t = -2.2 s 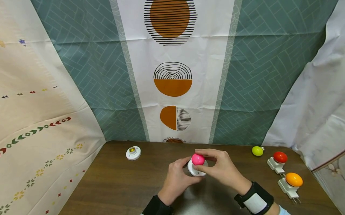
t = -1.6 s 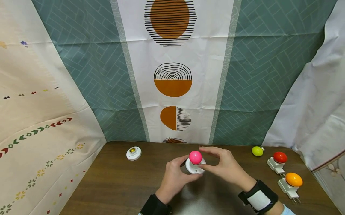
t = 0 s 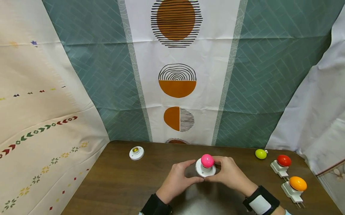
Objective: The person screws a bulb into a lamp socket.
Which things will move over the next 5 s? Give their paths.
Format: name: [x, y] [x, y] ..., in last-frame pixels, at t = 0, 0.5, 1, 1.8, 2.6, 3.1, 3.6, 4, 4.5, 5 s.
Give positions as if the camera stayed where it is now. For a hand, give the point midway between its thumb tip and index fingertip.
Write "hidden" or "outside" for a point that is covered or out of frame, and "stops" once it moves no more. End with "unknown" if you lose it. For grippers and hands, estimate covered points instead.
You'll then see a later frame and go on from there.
pink bulb: [207, 161] [231, 158] [255, 161] [264, 162] [265, 165] stops
white round lamp socket: [205, 170] [225, 165] [247, 165] [257, 168] [257, 169] [265, 171] stops
left hand: [198, 170] [183, 161] [182, 161] [184, 163] [184, 164] [183, 161] [180, 162] [157, 151] [138, 148] [136, 153]
right hand: [203, 170] [225, 164] [249, 170] [262, 170] [264, 169] [252, 155] [228, 164] [224, 170] stops

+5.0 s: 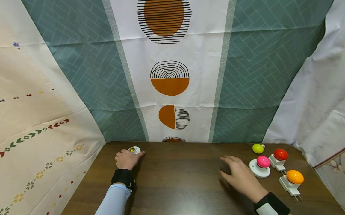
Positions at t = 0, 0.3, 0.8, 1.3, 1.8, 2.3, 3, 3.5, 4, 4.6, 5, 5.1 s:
white round lamp socket: [134, 150] [135, 150] [141, 152] [155, 150] [171, 156] [182, 162] [184, 163] stops
left hand: [132, 154] [133, 154] [139, 156] [154, 154] [171, 158] [182, 163] [185, 164] stops
right hand: [219, 166] [217, 165] [216, 163] [218, 160] [222, 151] [229, 145] [237, 141] [243, 140] [246, 142] [237, 148] [232, 148] [230, 146]

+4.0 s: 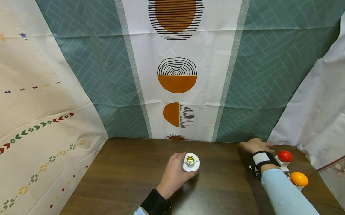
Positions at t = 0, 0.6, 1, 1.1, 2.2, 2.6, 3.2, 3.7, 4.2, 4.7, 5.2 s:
white round lamp socket: [191, 162] [191, 162] [191, 162] [191, 162] [194, 162] [195, 163] [196, 162] [196, 164] stops
yellow-green bulb: hidden hidden hidden hidden [222, 143] [217, 143] [206, 145] [200, 154] [200, 156] stops
left hand: [190, 164] [190, 164] [189, 164] [190, 164] [193, 164] [194, 164] [195, 162] [196, 163] [198, 163] stops
right hand: [250, 143] [242, 148] [236, 148] [234, 146] [218, 143] [213, 143] [203, 145] [198, 154] [197, 157] stops

